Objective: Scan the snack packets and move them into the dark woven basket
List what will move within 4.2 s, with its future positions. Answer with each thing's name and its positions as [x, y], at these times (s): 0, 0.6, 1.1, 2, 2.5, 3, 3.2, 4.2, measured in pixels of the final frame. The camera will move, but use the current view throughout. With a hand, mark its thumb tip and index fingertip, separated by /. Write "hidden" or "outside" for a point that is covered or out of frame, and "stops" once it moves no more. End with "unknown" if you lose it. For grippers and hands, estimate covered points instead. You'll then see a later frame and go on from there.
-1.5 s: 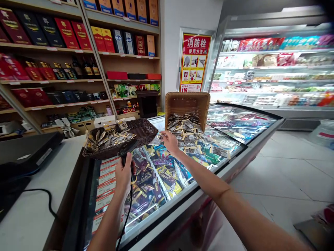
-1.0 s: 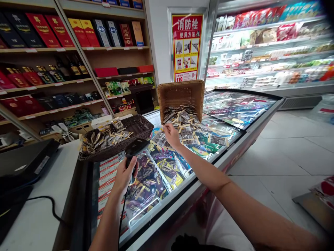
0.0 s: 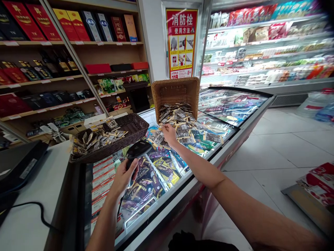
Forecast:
black barcode scanner: [137, 151] [139, 152] [136, 150] [125, 149] [106, 153] [86, 157] [89, 156] [129, 149]
small snack packet: hidden hidden hidden hidden hidden [112, 139] [113, 131] [153, 136]
left hand: [140, 158]/[136, 169] [142, 159]/[138, 168] [138, 159]/[137, 170] [128, 155]/[128, 165] unknown
right hand: [162, 126]/[161, 128] [162, 126]/[161, 129] [163, 123]/[164, 123] [172, 122]/[172, 120] [117, 134]/[119, 135] [116, 144]/[116, 137] [115, 136]/[119, 128] [154, 129]/[157, 130]

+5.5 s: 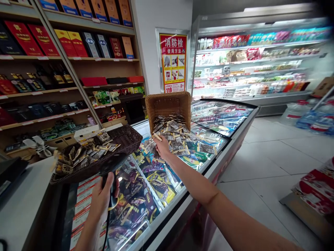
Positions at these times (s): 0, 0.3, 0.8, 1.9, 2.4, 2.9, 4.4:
black barcode scanner: [111, 167] [104, 170] [108, 166] [56, 183] [69, 179] [90, 171] [119, 168]
small snack packet: [150, 144] [163, 132] hidden hidden hidden hidden hidden
small snack packet: hidden hidden hidden hidden [102, 149] [134, 148] [144, 148]
left hand: [117, 173]/[114, 181] [110, 171]/[107, 179] [114, 170]/[110, 178] [63, 184]/[74, 189] [78, 178]/[83, 187] [95, 174]/[99, 182] [122, 175]/[119, 187]
right hand: [152, 137]/[155, 137] [168, 126]/[171, 127] unknown

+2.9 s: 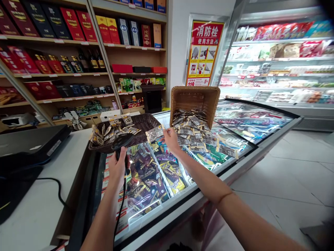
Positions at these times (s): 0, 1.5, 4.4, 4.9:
black barcode scanner: [121, 144] [143, 147] [79, 153] [125, 143]
small snack packet: [154, 133] [164, 135] hidden hidden
small snack packet: hidden hidden [109, 138] [155, 134]
left hand: [125, 146]/[125, 155] [146, 153]/[141, 163] [88, 153]/[95, 160] [131, 147]/[130, 156]
right hand: [162, 130]/[163, 132] [171, 129]/[172, 131] [108, 134]/[109, 133] [162, 131]/[161, 130]

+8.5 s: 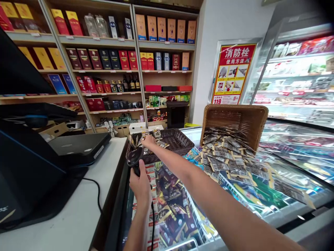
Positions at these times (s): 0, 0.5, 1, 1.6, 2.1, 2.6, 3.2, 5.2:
black barcode scanner: hidden [140, 156] [173, 158] [182, 165] [180, 165] [182, 168] [181, 165] hidden
small snack packet: [140, 140] [153, 139] [198, 154] [205, 156] [205, 156] [205, 157] [202, 156] hidden
right hand: [142, 143]/[143, 143] [156, 134]/[156, 136] [205, 147]/[208, 153] [212, 148]/[214, 152] [212, 148]/[215, 153] [212, 148]/[215, 153] [208, 148]/[211, 153] [150, 138]/[149, 139]

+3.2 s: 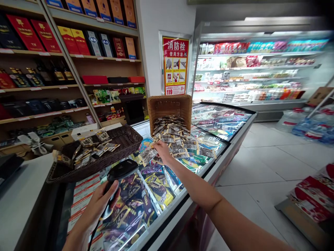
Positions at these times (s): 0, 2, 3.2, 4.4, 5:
black barcode scanner: [121, 172] hidden [129, 168] [121, 167] [60, 183]
small snack packet: hidden [83, 152] [150, 149] hidden hidden
right hand: [152, 144]/[155, 147] [87, 150]/[86, 151] [153, 140]/[157, 143] [195, 139]/[201, 134] [103, 152]/[100, 151]

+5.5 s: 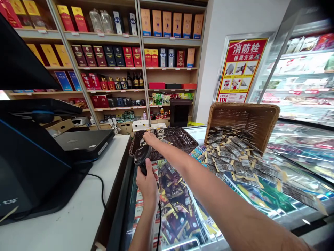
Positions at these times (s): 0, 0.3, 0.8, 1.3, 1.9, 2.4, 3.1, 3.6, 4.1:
black barcode scanner: [142, 155] [146, 154] [163, 153] [179, 157] [196, 166] [197, 167] [193, 165] [192, 163] [186, 161]
small snack packet: [144, 139] [159, 133] [196, 144] [201, 154] [205, 154] [204, 153] [235, 150] [258, 148] hidden
left hand: [148, 157]/[151, 167] [151, 156]/[153, 164] [170, 157]/[165, 166] [184, 163]/[177, 173] [202, 176]/[190, 187] [202, 177]/[191, 188] [196, 174]/[188, 188] [195, 173]/[187, 185] [190, 169]/[184, 181]
right hand: [145, 139]/[143, 140] [164, 132]/[162, 133] [199, 146]/[202, 146] [207, 143]/[206, 150] [211, 140]/[210, 147] [211, 139]/[209, 146] unknown

